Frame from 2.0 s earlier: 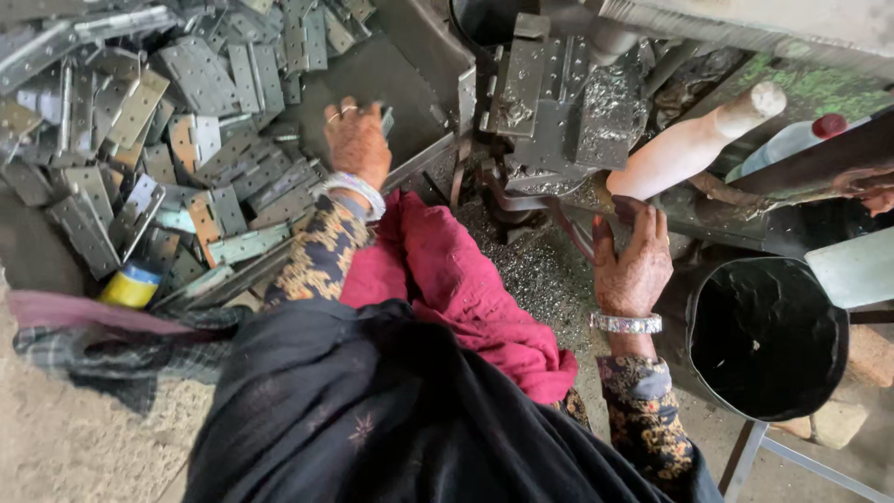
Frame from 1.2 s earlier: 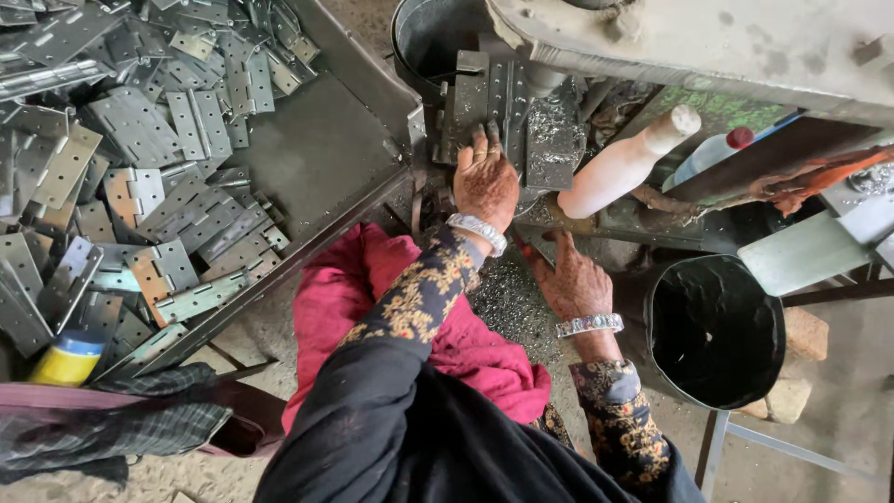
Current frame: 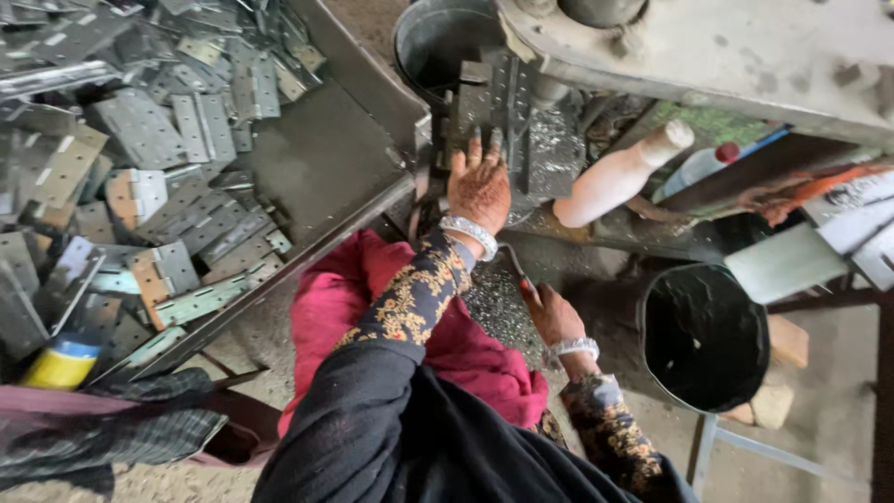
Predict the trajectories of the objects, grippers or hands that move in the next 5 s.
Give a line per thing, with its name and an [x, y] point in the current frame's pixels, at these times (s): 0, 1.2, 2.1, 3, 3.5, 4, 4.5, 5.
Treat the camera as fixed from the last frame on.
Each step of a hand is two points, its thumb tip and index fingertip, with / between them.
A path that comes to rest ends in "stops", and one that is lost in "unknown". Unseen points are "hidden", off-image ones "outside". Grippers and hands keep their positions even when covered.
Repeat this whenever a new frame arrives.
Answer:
metal machine lever handle: [518, 271] [532, 268] [520, 288] [512, 280] [520, 275] [557, 245] [542, 247] [531, 258]
steel butt hinge: [508, 112] [503, 167] [504, 135] [503, 120] [512, 101] hidden hidden hidden
left hand: [498, 176]/[495, 158] [484, 227]/[490, 203] [508, 183]/[492, 163] [503, 163]/[497, 152] [500, 149]/[500, 123] [288, 351]/[282, 316] [207, 265]/[145, 235] [261, 228]/[258, 227]
right hand: [526, 285]/[540, 291] [550, 246]/[579, 222] [516, 295]/[540, 298] [522, 286]/[537, 292] [524, 291]/[538, 293] [521, 212]/[511, 216] [593, 196]/[570, 193] [566, 262]/[555, 240]

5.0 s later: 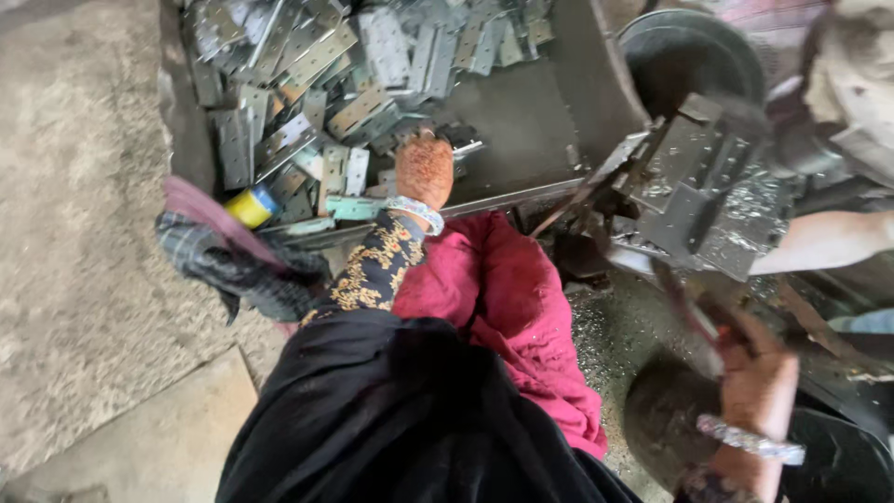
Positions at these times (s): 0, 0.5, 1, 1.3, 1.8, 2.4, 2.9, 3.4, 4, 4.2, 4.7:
metal machine lever handle: [684, 310] [663, 335] [650, 325] [655, 324] [652, 325] [652, 314] [637, 341] [647, 321] [643, 313] [636, 339] [666, 315]
steel butt hinge: [454, 145] [582, 185] [724, 173] [726, 174] [727, 178] [745, 152] [750, 158] [743, 149] [729, 166] [734, 171] [718, 245]
left hand: [442, 154]/[438, 152] [568, 170]/[572, 163] [676, 250]/[670, 232] [692, 258]/[685, 227] [684, 245]/[684, 219] [699, 226]/[693, 206] [697, 234]/[699, 205] [700, 211]/[697, 195] [704, 204]/[699, 192] [710, 198]/[702, 185] [695, 252]/[718, 239]
right hand: [723, 334]/[725, 307] [664, 373]/[681, 353] [645, 351]/[665, 340] [641, 339]/[662, 335] [643, 340]/[663, 340] [645, 355]/[653, 338] [642, 355]/[650, 351] [645, 346]/[658, 351] [637, 353]/[648, 362] [627, 351]/[638, 362] [687, 319]/[712, 313]

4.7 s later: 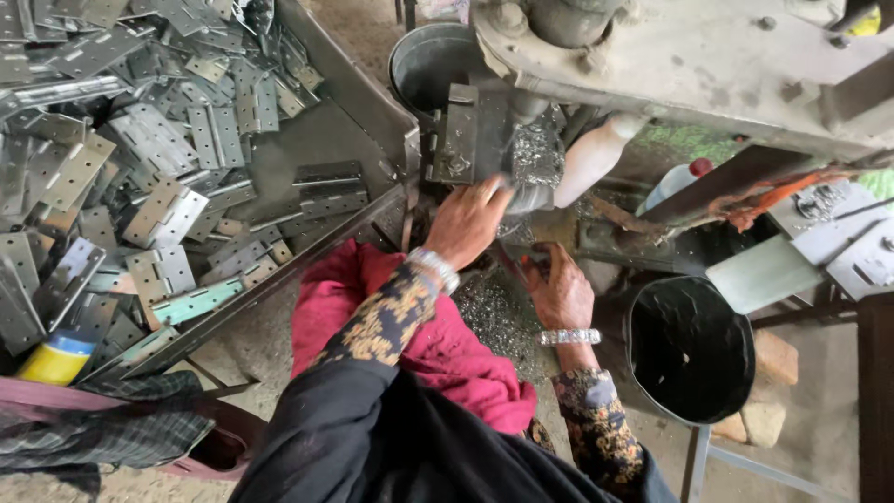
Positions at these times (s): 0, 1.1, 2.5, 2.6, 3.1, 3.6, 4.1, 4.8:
metal machine lever handle: [510, 265] [513, 272] [517, 269] [515, 292] [511, 275] [520, 276] [511, 277] [513, 296]
steel butt hinge: [511, 193] [488, 167] [500, 125] [503, 126] hidden hidden hidden hidden
steel butt hinge: [327, 177] [327, 177] [327, 177] [327, 177] [325, 182] [404, 199] [489, 153] [490, 113]
left hand: [499, 206]/[509, 188] [496, 196]/[483, 180] [495, 168]/[491, 160] [495, 165]/[495, 147] [351, 194]/[344, 177] [394, 200]/[404, 190] [490, 217]/[480, 208] [499, 177]/[493, 155]
right hand: [524, 260]/[540, 245] [509, 284]/[529, 273] [518, 296]/[536, 290] [522, 299]/[537, 292] [530, 278]/[544, 259] [534, 271]/[546, 266] [507, 290]/[531, 283] [512, 306]/[533, 299]

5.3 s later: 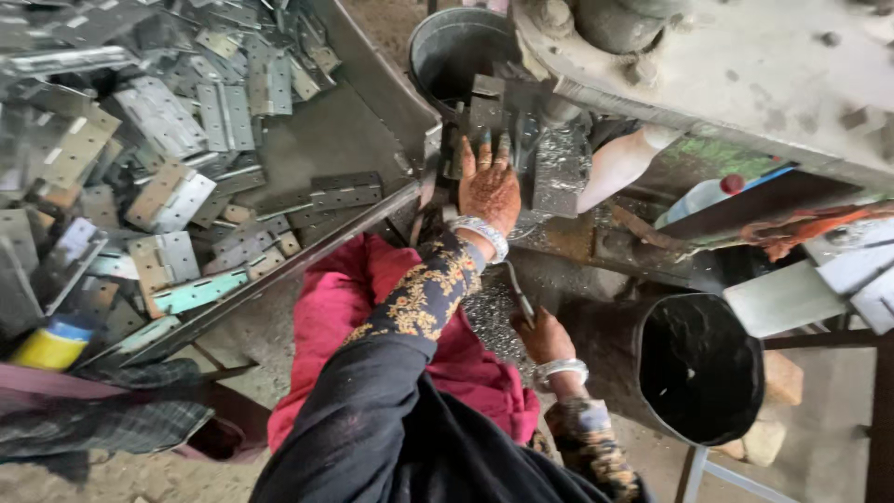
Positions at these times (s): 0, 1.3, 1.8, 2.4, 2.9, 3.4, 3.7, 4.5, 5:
metal machine lever handle: [521, 298] [522, 279] [523, 283] [524, 271] [517, 291] [522, 291] [530, 288] [529, 272] [530, 273]
steel butt hinge: [520, 123] [507, 182] [511, 155] [510, 144] [513, 132] [518, 115] hidden hidden hidden
steel butt hinge: [346, 191] [346, 191] [346, 191] [346, 191] [346, 191] [346, 191] [328, 204] [378, 173] [428, 187]
left hand: [509, 173]/[507, 155] [517, 227]/[499, 199] [516, 195]/[503, 179] [511, 185]/[502, 180] [503, 178]/[497, 174] [518, 148]/[509, 135] [406, 204]/[413, 191] [360, 162]/[363, 163] [511, 230]/[510, 225]
right hand: [516, 312]/[533, 309] [524, 291]/[548, 271] [517, 306]/[537, 308] [527, 301]/[547, 300] [519, 304]/[542, 301] [515, 306]/[540, 307] [547, 283]/[574, 263] [541, 287]/[569, 257] [536, 280]/[565, 275]

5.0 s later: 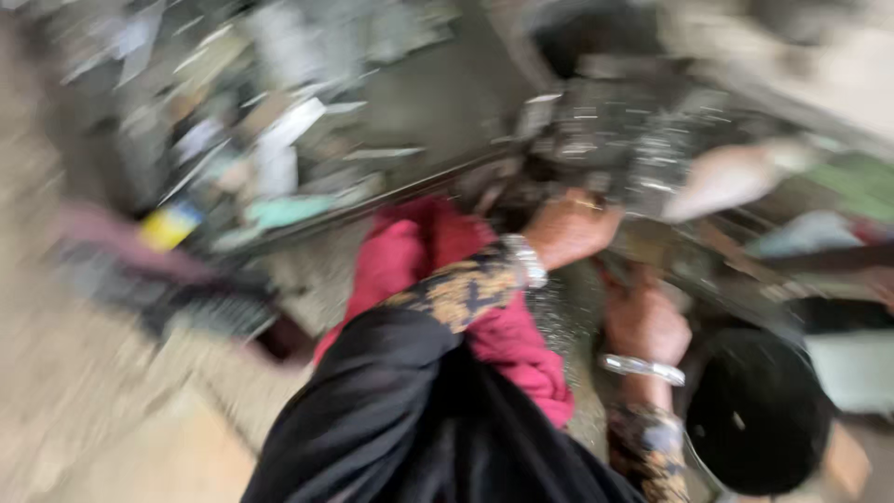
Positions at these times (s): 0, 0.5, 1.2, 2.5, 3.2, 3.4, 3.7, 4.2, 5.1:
metal machine lever handle: [603, 272] [621, 266] [607, 280] [583, 304] [589, 269] [576, 295] [574, 282] [587, 276] [597, 268]
steel butt hinge: [546, 154] [593, 177] [623, 155] [635, 110] [637, 100] [635, 107] [632, 115] [610, 188] [614, 138]
left hand: [598, 224]/[599, 219] [615, 215]/[609, 209] [602, 223]/[592, 200] [607, 181]/[603, 159] [600, 172]/[592, 165] [606, 158]/[607, 138] [609, 149]/[597, 146] [570, 221]/[577, 205] [590, 203]/[582, 206]
right hand: [609, 281]/[641, 285] [615, 277]/[644, 267] [599, 286]/[635, 275] [579, 309]/[600, 314] [581, 300]/[601, 302] [576, 303]/[596, 299] [584, 311]/[591, 309] [607, 287]/[636, 269] [585, 276]/[611, 270]

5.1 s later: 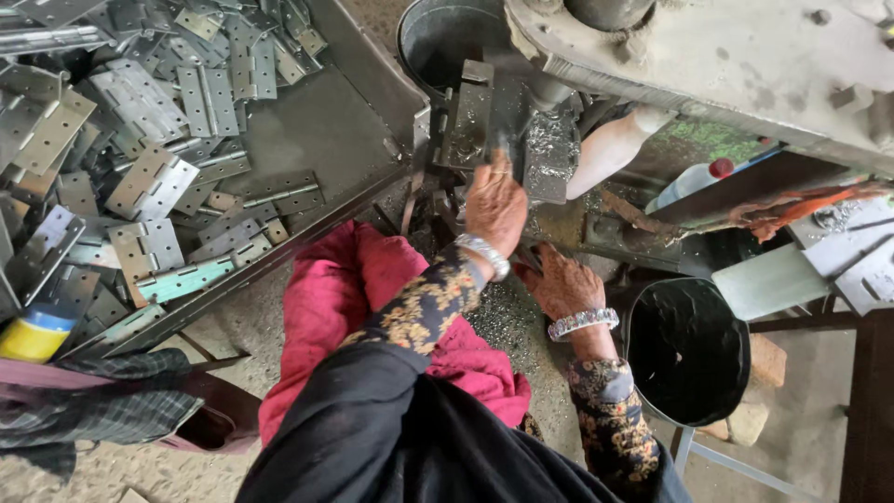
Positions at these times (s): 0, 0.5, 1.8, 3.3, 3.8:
metal machine lever handle: [527, 257] [523, 281] [518, 285] [520, 263] [519, 271]
steel butt hinge: [282, 194] [282, 194] [282, 194] [469, 178] [512, 130]
left hand: [506, 199]/[500, 203] [508, 183]/[499, 170] [512, 166]/[507, 151] [452, 177]/[458, 154] [496, 206]/[488, 204]
right hand: [517, 268]/[540, 255] [523, 297]/[544, 298] [522, 301]/[536, 306] [530, 279]/[551, 269] [513, 286]/[534, 276]

